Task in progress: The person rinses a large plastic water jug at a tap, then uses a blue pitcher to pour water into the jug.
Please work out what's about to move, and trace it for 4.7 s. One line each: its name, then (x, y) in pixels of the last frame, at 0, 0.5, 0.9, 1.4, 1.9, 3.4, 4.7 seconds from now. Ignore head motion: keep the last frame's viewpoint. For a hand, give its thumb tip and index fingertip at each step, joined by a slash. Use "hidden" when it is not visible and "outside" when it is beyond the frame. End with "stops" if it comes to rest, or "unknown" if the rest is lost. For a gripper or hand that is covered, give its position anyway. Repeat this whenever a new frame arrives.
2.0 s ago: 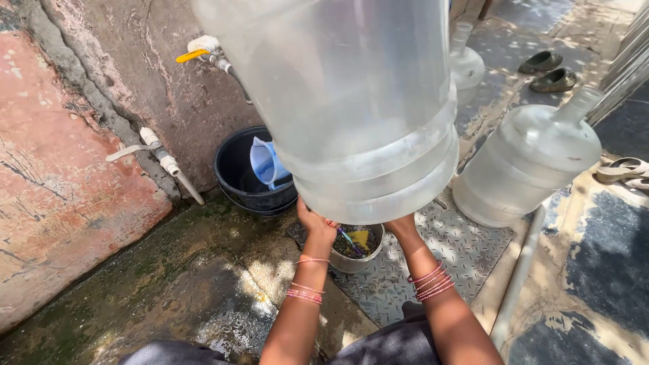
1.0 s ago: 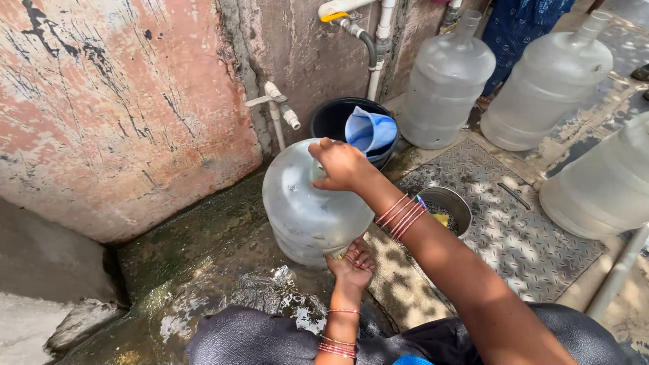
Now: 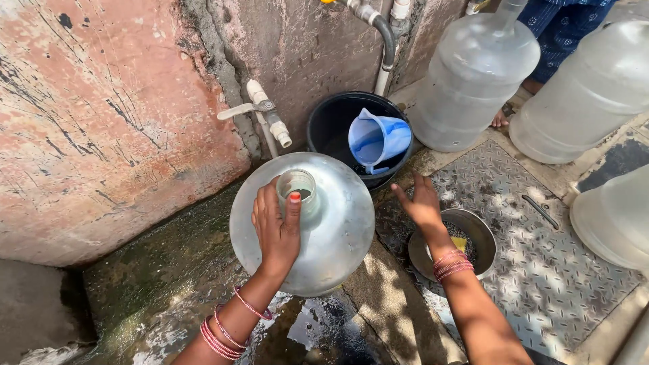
large clear plastic water jug: (303, 225) (307, 228) (307, 228) (307, 228) (307, 228) (307, 228) (305, 239)
blue and white plastic pitcher: (378, 139) (359, 128) (386, 123) (439, 188) (600, 241) (432, 186) (335, 121)
left hand: (296, 196)/(284, 179) (242, 190)/(277, 177) (267, 212)/(256, 189) (297, 238)/(299, 237) (451, 259)/(454, 244) (358, 183)/(345, 182) (327, 190)/(303, 160)
right hand: (394, 189)/(418, 172) (365, 152)/(359, 126) (412, 119)/(409, 112) (473, 185)/(468, 175) (638, 248)/(623, 226) (468, 169)/(461, 142) (377, 85)/(359, 63)

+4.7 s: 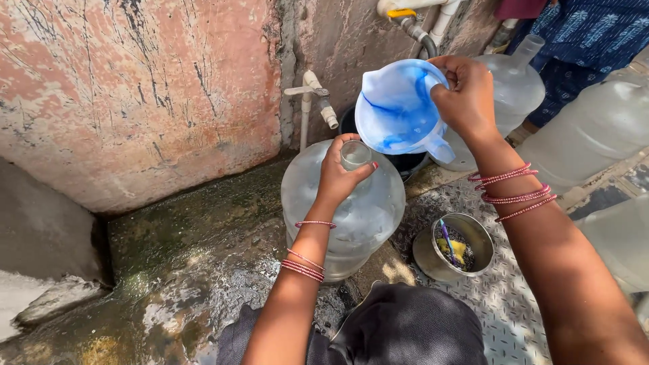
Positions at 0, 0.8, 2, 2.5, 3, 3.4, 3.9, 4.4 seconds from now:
large clear plastic water jug: (343, 210) (345, 212) (345, 217) (346, 210) (347, 208) (345, 210) (368, 209) (386, 247)
blue and white plastic pitcher: (403, 107) (397, 100) (401, 107) (398, 141) (392, 139) (381, 142) stops
left hand: (376, 166)/(359, 140) (380, 170)/(360, 144) (378, 173)/(364, 150) (373, 178)/(362, 156) (370, 181)/(359, 161) (347, 151)/(349, 144) (258, 167)/(256, 178) (306, 203)/(299, 207)
right hand: (437, 87)/(425, 68) (435, 76)/(421, 50) (441, 90)/(435, 63) (417, 143)/(425, 136) (412, 141)/(417, 136) (395, 124)/(389, 122) (404, 130)/(421, 114) (556, 204)/(539, 217)

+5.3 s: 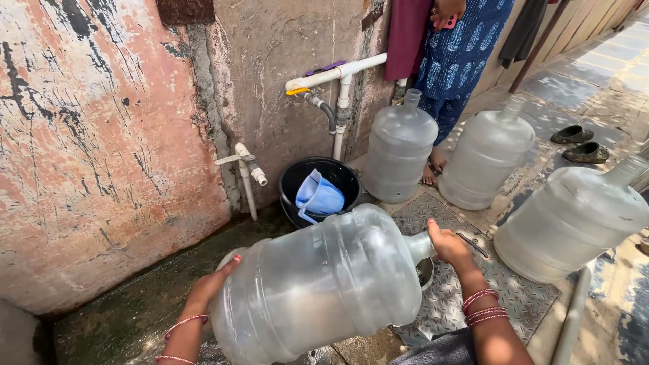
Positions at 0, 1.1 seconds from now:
large clear plastic water jug: (316, 286) (286, 281)
left hand: (238, 260)/(227, 277) (204, 261)/(188, 286)
right hand: (430, 219)/(429, 244) (402, 234)/(405, 258)

